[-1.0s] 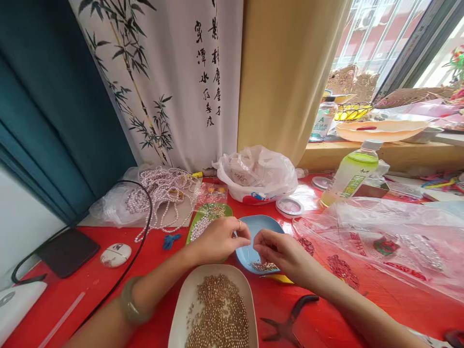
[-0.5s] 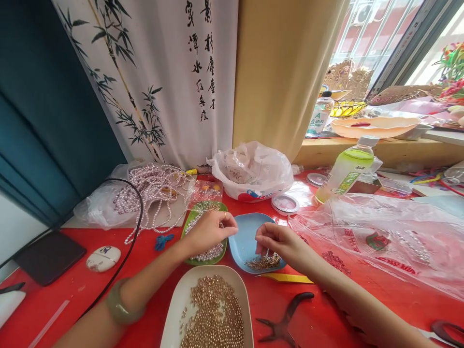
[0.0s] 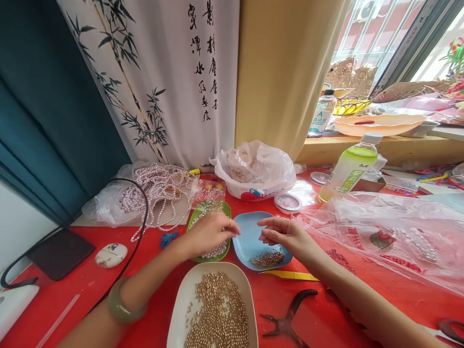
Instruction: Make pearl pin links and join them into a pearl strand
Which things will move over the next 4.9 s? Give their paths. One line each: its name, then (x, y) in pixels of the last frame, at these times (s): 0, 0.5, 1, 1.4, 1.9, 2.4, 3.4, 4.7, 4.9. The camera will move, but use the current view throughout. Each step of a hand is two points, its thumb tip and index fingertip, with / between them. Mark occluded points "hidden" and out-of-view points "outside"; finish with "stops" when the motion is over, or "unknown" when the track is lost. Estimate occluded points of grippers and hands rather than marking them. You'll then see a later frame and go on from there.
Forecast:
thin metal pin: (260, 233) (261, 230) (263, 225) (262, 228) (262, 229) (256, 239) (269, 224) (274, 214) (274, 214)
small white pearl: hidden hidden hidden (220, 234) (239, 233) (240, 234) hidden hidden hidden
left hand: (241, 234)/(246, 238) (213, 238)/(218, 238) (219, 241)/(220, 244) (225, 237)/(227, 239) (243, 236)/(243, 234) (244, 239)/(245, 236) (272, 262)/(287, 262) (271, 240)/(270, 243) (269, 235)/(271, 238)
right hand: (268, 230)/(264, 228) (269, 230)/(268, 232) (272, 227)/(274, 231) (270, 228)/(272, 235) (270, 231)/(272, 237) (263, 241)/(266, 247) (276, 226)/(277, 230) (280, 217)/(281, 221) (279, 216)/(280, 222)

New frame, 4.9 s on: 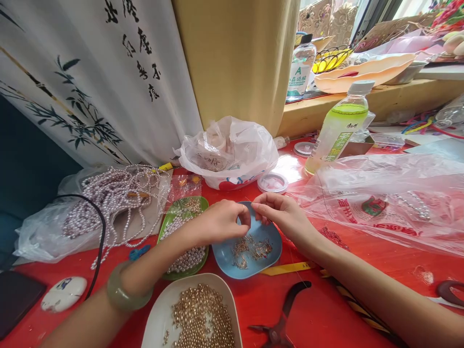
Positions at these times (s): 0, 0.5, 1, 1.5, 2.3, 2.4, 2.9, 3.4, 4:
thin metal pin: (252, 206) (236, 236) (237, 239) (236, 240) (236, 229) (236, 227) (236, 225) (238, 224) (257, 198)
left hand: (250, 230)/(254, 233) (231, 231)/(229, 226) (235, 231)/(235, 233) (235, 232)/(235, 234) (219, 231)/(222, 227) (213, 239)/(217, 240) (228, 245)/(232, 249) (230, 253)/(246, 266) (233, 245)/(239, 255)
right hand: (258, 208)/(261, 213) (244, 237)/(249, 244) (247, 243)/(250, 254) (245, 244)/(250, 254) (242, 230)/(247, 238) (242, 229)/(248, 237) (241, 228)/(247, 235) (244, 226)/(248, 232) (265, 199)/(267, 206)

